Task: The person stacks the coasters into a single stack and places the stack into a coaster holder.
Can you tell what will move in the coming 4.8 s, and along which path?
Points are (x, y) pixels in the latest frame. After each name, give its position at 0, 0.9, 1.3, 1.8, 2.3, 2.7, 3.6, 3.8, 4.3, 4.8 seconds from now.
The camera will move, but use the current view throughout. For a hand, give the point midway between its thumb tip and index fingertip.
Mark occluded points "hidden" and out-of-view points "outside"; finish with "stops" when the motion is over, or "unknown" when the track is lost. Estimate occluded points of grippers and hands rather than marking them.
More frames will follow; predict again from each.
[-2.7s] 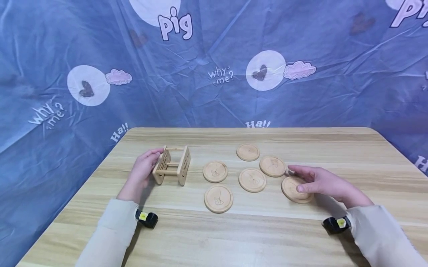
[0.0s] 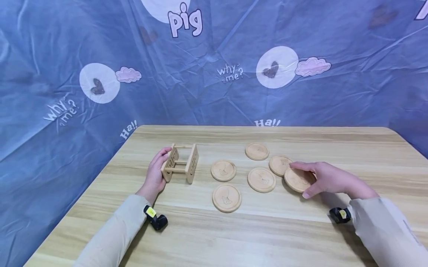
round wooden coaster: (300, 178) (285, 163) (284, 162) stops
right hand: (302, 181) (288, 166) (286, 164) (284, 164) (285, 165) (284, 161) (266, 146) (263, 145) (259, 146) (258, 147)

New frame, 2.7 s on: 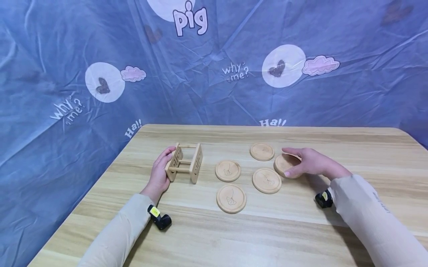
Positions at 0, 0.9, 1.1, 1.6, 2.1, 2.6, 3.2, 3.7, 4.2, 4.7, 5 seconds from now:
round wooden coaster: (262, 151) (262, 151) (262, 151) (262, 151) (262, 151) (261, 150) (261, 151) (262, 151) (263, 146) (272, 148) (278, 153)
right hand: (289, 162) (271, 147) (269, 146) (264, 147) (263, 147) (265, 158) (265, 159) (267, 159) (266, 150) (276, 150) (282, 156)

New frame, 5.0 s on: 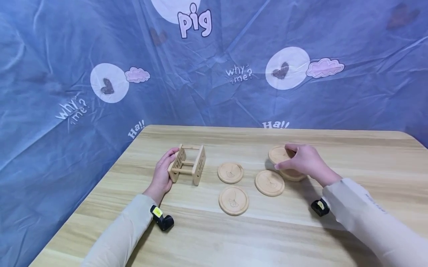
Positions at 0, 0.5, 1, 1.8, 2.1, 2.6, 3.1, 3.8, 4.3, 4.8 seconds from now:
round wooden coaster: (282, 155) (290, 161) (293, 165) stops
right hand: (285, 159) (294, 163) (297, 166) (297, 164) (293, 162) (278, 173) (269, 180) (266, 186) stops

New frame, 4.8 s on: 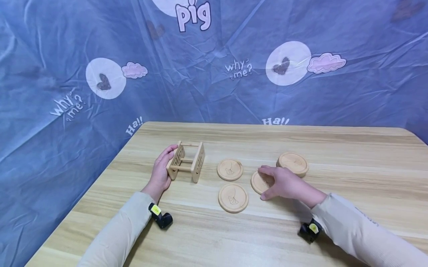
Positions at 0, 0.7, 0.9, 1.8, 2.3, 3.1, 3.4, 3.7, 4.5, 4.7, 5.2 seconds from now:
round wooden coaster: (265, 182) (267, 181) (270, 177) (290, 164) (294, 161) stops
right hand: (265, 184) (267, 183) (270, 179) (288, 166) (294, 162) (293, 160) (293, 158) (289, 154) (265, 165) (259, 170) (246, 180)

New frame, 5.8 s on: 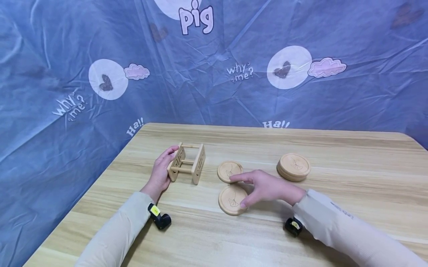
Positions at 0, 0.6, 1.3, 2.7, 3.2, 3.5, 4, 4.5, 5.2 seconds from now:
round wooden coaster: (233, 200) (234, 200) (233, 200) (237, 185) (244, 175) (251, 170) (263, 167) (278, 164) (293, 158)
right hand: (239, 194) (238, 201) (239, 202) (241, 185) (249, 177) (256, 172) (269, 170) (283, 165) (298, 160)

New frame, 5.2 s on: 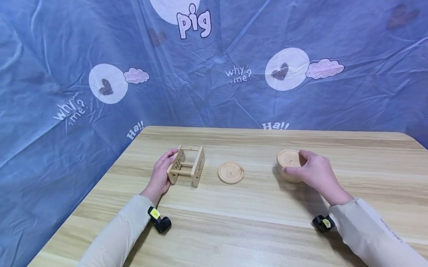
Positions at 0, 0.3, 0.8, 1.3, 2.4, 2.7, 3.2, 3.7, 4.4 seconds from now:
right hand: (297, 162) (299, 164) (299, 167) (298, 166) (273, 154) (259, 156) (245, 160) (234, 164) (228, 167)

